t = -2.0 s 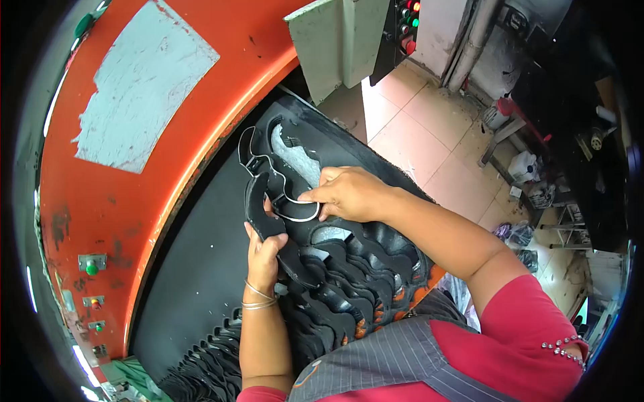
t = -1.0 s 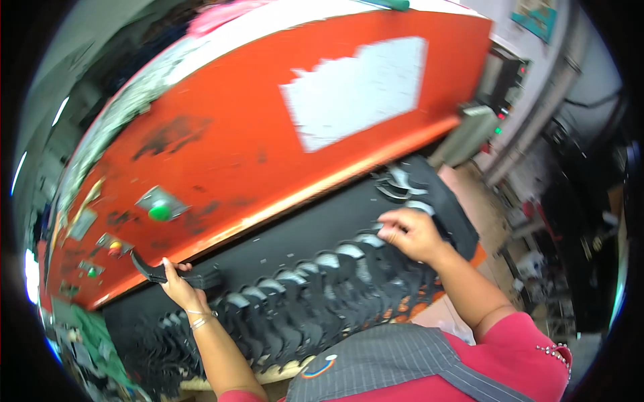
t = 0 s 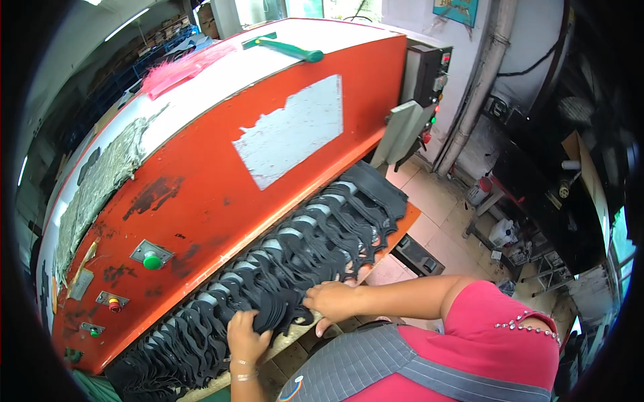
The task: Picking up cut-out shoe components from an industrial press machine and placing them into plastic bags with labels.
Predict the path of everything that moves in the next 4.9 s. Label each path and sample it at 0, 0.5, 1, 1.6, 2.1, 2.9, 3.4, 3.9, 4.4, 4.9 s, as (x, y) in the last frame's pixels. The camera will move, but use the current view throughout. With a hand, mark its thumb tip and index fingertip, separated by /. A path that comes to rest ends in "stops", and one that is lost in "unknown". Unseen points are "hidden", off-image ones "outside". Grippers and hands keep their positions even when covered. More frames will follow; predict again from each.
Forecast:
wavy metal cutting die: (332, 198) (332, 198) (347, 208) (362, 221) (363, 217) (408, 210) (389, 211) (393, 208) (364, 326) (353, 266)
stack of black cut shoe pieces: (274, 310) (293, 320) (352, 351) stops
sliding press tray with layered black sheet: (262, 281) (280, 280) (329, 307) stops
left hand: (266, 330)/(256, 315) (285, 340)/(277, 329) (326, 320)/(313, 299) (364, 268)/(365, 255) (368, 248)/(369, 247) (374, 243)/(366, 224) (255, 253)/(261, 248) (344, 374)/(320, 361) (351, 325)/(345, 312) (293, 357)/(267, 357)
right hand: (320, 332)/(315, 305) (334, 339)/(324, 320) (365, 239)/(362, 230) (381, 252)/(382, 246) (384, 248)/(386, 244) (430, 226)/(429, 227) (386, 245)/(397, 216) (397, 233)/(398, 215) (386, 352)/(368, 334) (375, 306)/(379, 288)

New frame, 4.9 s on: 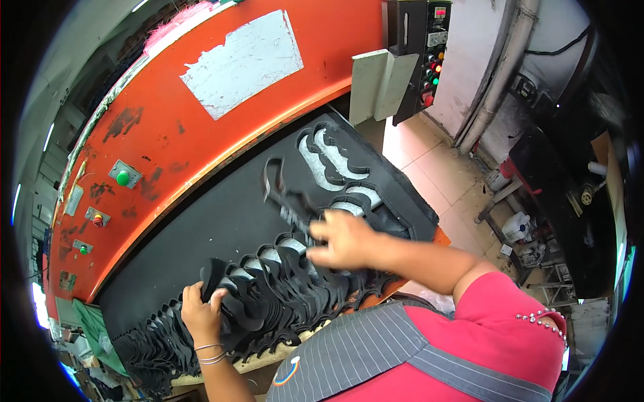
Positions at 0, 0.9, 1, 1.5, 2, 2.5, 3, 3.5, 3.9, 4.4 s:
wavy metal cutting die: (289, 204) (298, 175) (298, 176) (304, 167) (309, 156) (309, 156) (309, 156) (309, 156) (316, 182) (331, 176)
sliding press tray with layered black sheet: (260, 251) (260, 251) (260, 251) (269, 249) (206, 259) (206, 259) (233, 237) (250, 247) (255, 278) (255, 278)
left hand: (225, 293)/(201, 286) (302, 188)/(280, 173) (301, 188)/(280, 172) (305, 174)/(281, 160) (102, 268)/(96, 267) (85, 292)/(81, 286) (244, 307)/(236, 300) (272, 337)/(261, 337) (320, 253)/(320, 243) (338, 198)/(335, 194)
right hand: (311, 257)/(323, 239) (333, 206)/(321, 192) (332, 207)/(321, 192) (335, 196)/(322, 177) (236, 219)/(235, 204) (119, 237)/(121, 224) (274, 312)/(265, 278) (300, 326)/(292, 310) (344, 224)/(349, 217) (356, 198)/(360, 192)

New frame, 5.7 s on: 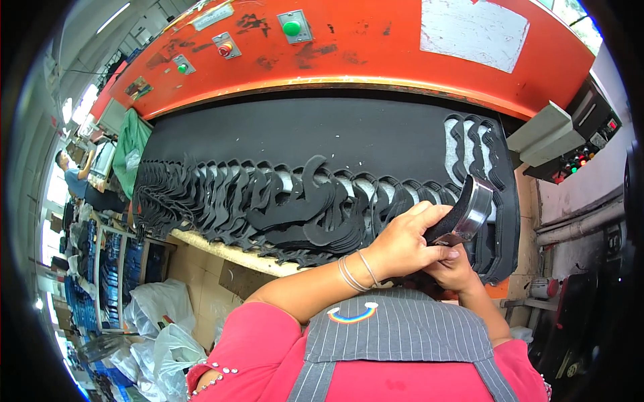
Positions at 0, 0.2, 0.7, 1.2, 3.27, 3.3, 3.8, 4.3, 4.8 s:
wavy metal cutting die: (471, 213) (467, 241) (435, 193) (436, 203) (406, 184) (390, 185) (198, 258) (174, 330) (169, 304)
stack of black cut shoe pieces: (307, 213) (307, 213) (313, 207) (298, 204) (178, 259) (174, 272) (271, 360) (279, 395) (203, 357)
left hand: (451, 257)/(453, 215) (431, 268)/(445, 222) (289, 223)/(295, 201) (278, 221)/(282, 191) (157, 266)/(170, 242) (152, 282)/(163, 256) (265, 382)/(264, 369) (268, 400)/(265, 393) (186, 354)/(191, 356)
right hand: (419, 264)/(419, 242) (404, 265)/(402, 242) (438, 228)/(448, 224) (319, 248)/(320, 236) (415, 202)/(411, 208) (404, 203)/(399, 210) (201, 253)/(210, 257) (173, 325)/(181, 326) (172, 301)/(179, 296)

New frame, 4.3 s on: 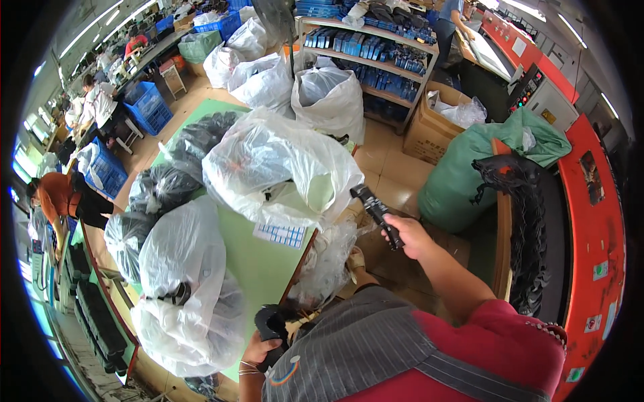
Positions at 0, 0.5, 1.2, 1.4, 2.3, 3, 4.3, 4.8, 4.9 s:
wavy metal cutting die: (377, 213) (386, 172) (320, 146) (317, 147) (325, 137) stops
stack of black cut shoe pieces: (272, 330) (303, 200) (147, 234) (84, 216) (216, 206) (312, 220) (264, 229) hidden hidden
white plastic bag with handles: (282, 169) (282, 169) (235, 185) (213, 185) (250, 191) (250, 191) (250, 186) (251, 194) (218, 191)
left hand: (282, 346)/(282, 329) (312, 187)/(304, 187) (132, 204)/(139, 197) (74, 178)/(86, 169) (236, 174)/(217, 178) (326, 229)/(318, 204) (265, 290)/(246, 282) (190, 242)/(174, 223) (139, 202)/(130, 193)
right hand: (387, 215)/(383, 225) (392, 185)/(396, 194) (331, 160)/(333, 147) (331, 162)/(332, 149) (307, 171)/(308, 171) (303, 202)/(297, 201) (326, 86)/(319, 87) (174, 278)/(181, 272) (160, 177)/(150, 159)

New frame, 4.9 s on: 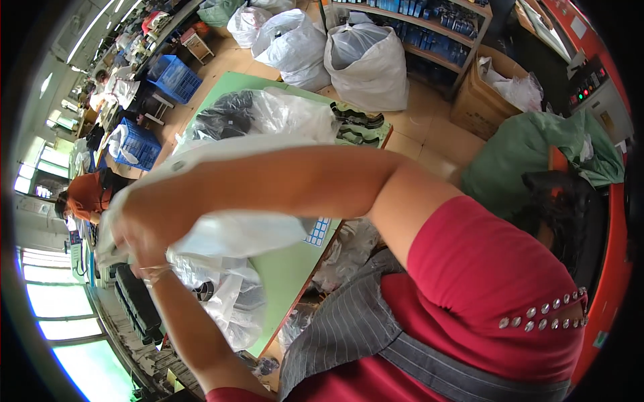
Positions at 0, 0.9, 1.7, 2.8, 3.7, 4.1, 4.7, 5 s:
white plastic bag with handles: (226, 206) (346, 206) (433, 230) (270, 158) (295, 240) (252, 320) (285, 313) (266, 308)
clear plastic bag of black pieces: (229, 116) (229, 116) (210, 145) (272, 235) (231, 250) (209, 238) (183, 325) (189, 330)
left hand: (152, 231)/(143, 222) (426, 196)/(443, 180) (249, 170)/(248, 175) (165, 273)/(111, 184) (248, 290)/(242, 284) (289, 269)/(286, 258) (260, 344)/(246, 326) (250, 359)/(237, 330)
right hand: (150, 253)/(138, 228) (409, 221)/(388, 201) (455, 237)/(451, 231) (217, 163)/(212, 155) (258, 230)/(219, 226) (218, 342)/(201, 342) (278, 326)/(277, 317) (261, 342)/(239, 330)

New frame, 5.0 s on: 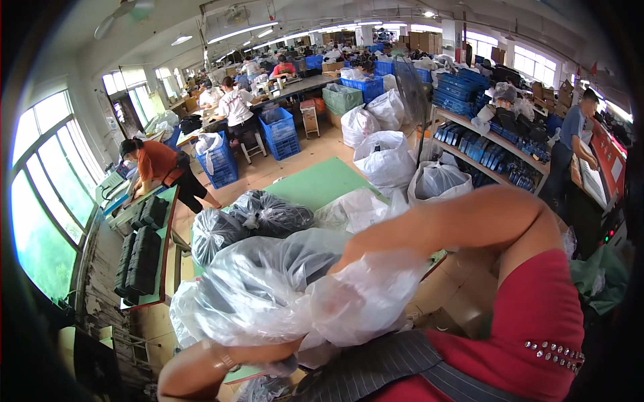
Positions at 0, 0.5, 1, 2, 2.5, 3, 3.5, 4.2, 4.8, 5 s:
white plastic bag with handles: (357, 301) (374, 300) (368, 309) (379, 299) (381, 297) (383, 294) (388, 298) (386, 297) (379, 295) (379, 295)
clear plastic bag of black pieces: (257, 291) (299, 300) (299, 316) (307, 305) (300, 312) (304, 310) (318, 301) (327, 319) (326, 329) (327, 330)
left hand: (304, 340)/(313, 311) (311, 356)/(307, 348) (326, 331)/(330, 288) (338, 313)/(352, 323) (333, 322)/(341, 320) (341, 319)/(345, 315) (341, 332)/(346, 315) (327, 317)/(323, 309) (324, 315)/(318, 310) (327, 322)/(326, 313)
right hand: (366, 305)/(342, 298) (392, 293)/(392, 273) (362, 330)/(339, 323) (340, 351)/(336, 348) (345, 362)/(332, 359) (357, 350)/(352, 348) (348, 354)/(342, 354) (330, 327)/(322, 285) (303, 299)/(305, 312) (308, 307)/(312, 310)

